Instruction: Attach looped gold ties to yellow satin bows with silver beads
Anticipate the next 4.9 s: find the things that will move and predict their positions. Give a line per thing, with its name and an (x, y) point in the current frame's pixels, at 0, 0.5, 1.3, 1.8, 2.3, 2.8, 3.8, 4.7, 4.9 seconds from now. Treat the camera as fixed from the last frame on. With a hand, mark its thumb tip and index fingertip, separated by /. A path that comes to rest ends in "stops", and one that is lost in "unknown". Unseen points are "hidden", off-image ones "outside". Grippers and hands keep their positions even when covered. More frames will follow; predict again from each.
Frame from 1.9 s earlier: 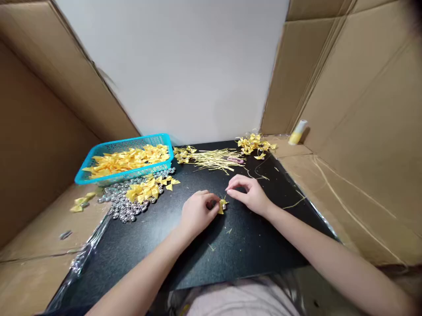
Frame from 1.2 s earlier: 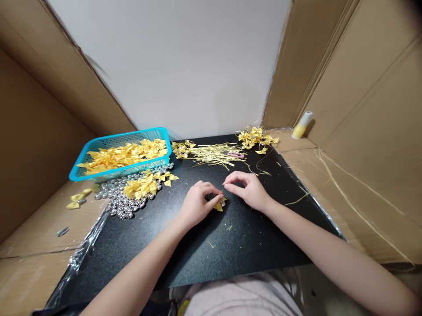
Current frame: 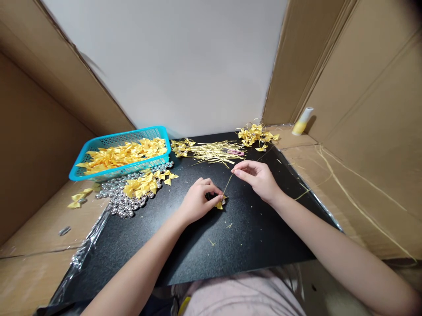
left hand: (223, 196)/(223, 199) (218, 196)/(220, 199) (217, 187)/(221, 193) (212, 181)/(216, 186) (212, 180)/(216, 184) (208, 178)/(213, 181) (208, 178)/(213, 180) (204, 175)/(209, 179) (204, 174)/(209, 178)
right hand: (233, 171)/(233, 172) (237, 166)/(238, 168) (216, 184)/(211, 176) (212, 200)/(214, 202) (215, 200)/(213, 200) (215, 200)/(215, 202) (222, 200)/(219, 202) (221, 205)/(221, 205) (221, 205)/(223, 206)

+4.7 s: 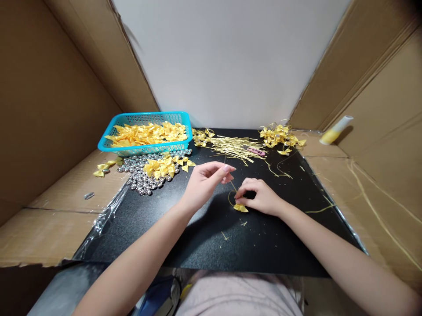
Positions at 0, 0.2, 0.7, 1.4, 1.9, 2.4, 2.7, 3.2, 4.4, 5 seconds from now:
yellow satin bow with silver bead and gold tie: (240, 206) (240, 207) (246, 208) (248, 208) (249, 209) (249, 208) (240, 202) (240, 199) (238, 197) (235, 199)
left hand: (232, 167)/(235, 172) (232, 166)/(234, 171) (233, 167)/(235, 172) (255, 176)/(256, 183) (280, 170)/(276, 180) (260, 156)/(257, 164) (238, 151)/(238, 158) (243, 144)/(243, 152) (266, 152)/(266, 161) (277, 151)/(278, 161)
right hand: (236, 200)/(236, 201) (236, 201)/(238, 202) (241, 202)/(241, 206) (242, 202)/(241, 206) (244, 201)/(241, 206) (241, 203)/(240, 206) (244, 199)/(239, 193) (243, 198)/(242, 195) (241, 200)/(239, 198) (236, 202)/(235, 204)

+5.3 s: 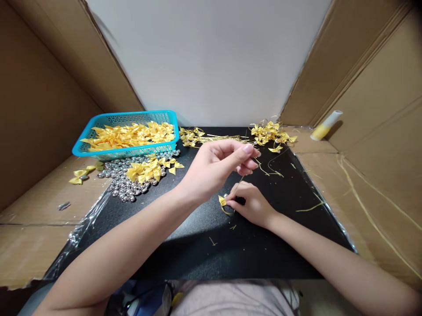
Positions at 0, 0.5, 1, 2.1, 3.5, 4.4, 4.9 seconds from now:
yellow satin bow with silver bead and gold tie: (224, 201) (227, 200) (233, 199) (227, 209) hidden (218, 191) (213, 192)
left hand: (257, 147)/(258, 156) (253, 146)/(255, 155) (261, 146)/(263, 157) (203, 136)/(207, 142) (224, 173)/(226, 176) (216, 173)/(218, 188) (217, 180)/(220, 195)
right hand: (228, 201)/(228, 204) (231, 201)/(230, 202) (234, 200)/(233, 201) (230, 211)/(225, 202) (219, 174)/(216, 180) (220, 167)/(217, 162) (213, 173)/(215, 173)

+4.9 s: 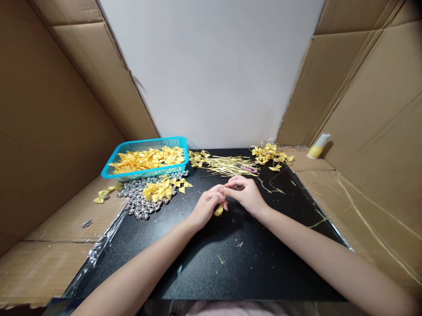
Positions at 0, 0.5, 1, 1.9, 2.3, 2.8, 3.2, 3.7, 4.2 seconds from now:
yellow satin bow with silver bead and gold tie: (220, 208) (229, 200) (229, 198) stops
left hand: (224, 197)/(227, 211) (223, 190)/(227, 187) (219, 186)/(222, 191) (235, 187)/(233, 189) (231, 192)/(230, 195) (228, 191)/(230, 183) (236, 192)/(230, 189) (231, 191)/(231, 193) (226, 197)/(226, 199)
right hand: (220, 190)/(222, 190) (224, 189)/(225, 191) (227, 183)/(228, 187) (225, 183)/(228, 185) (230, 176)/(233, 177) (232, 173)/(235, 173) (232, 172)/(235, 173) (233, 172)/(236, 171) (238, 164)/(243, 165)

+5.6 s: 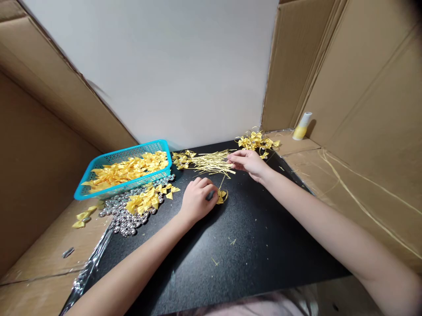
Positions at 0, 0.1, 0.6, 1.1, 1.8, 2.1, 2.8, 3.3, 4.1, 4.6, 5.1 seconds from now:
left hand: (216, 191)/(217, 193) (216, 192)/(216, 196) (215, 196)/(217, 197) (218, 193)/(217, 195) (225, 194)/(226, 191) (225, 191)/(224, 192) (215, 194)/(212, 199) (211, 191)/(211, 191) (215, 197)/(216, 202) (215, 196)/(218, 200) (212, 194)/(214, 196)
right hand: (223, 158)/(228, 158) (224, 157)/(229, 157) (224, 161)/(228, 161) (222, 162)/(227, 162) (216, 164)/(221, 164) (215, 163)/(221, 163) (222, 160)/(227, 155) stops

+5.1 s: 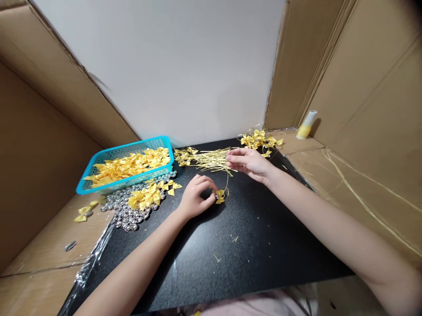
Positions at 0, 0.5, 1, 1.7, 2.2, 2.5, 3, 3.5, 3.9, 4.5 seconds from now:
yellow satin bow with silver bead and gold tie: (220, 196) (220, 196) (220, 195) (221, 194) (219, 196) (218, 195) (212, 193) (210, 191) (212, 190) (217, 197)
left hand: (214, 191)/(216, 193) (224, 192)/(223, 192) (216, 190)/(217, 190) (217, 201)/(225, 196) (216, 201)/(223, 197) (212, 193)/(213, 196) (216, 176)/(218, 176) (197, 165)/(200, 178) (199, 168)/(201, 181) (213, 194)/(216, 192)
right hand: (224, 159)/(229, 155) (220, 161)/(225, 157) (221, 160)/(225, 156) (221, 161)/(226, 157) (223, 157)/(229, 154) (223, 159)/(229, 154) (200, 168)/(203, 165) (219, 192)/(218, 191) (223, 194)/(221, 196) (222, 196)/(221, 198)

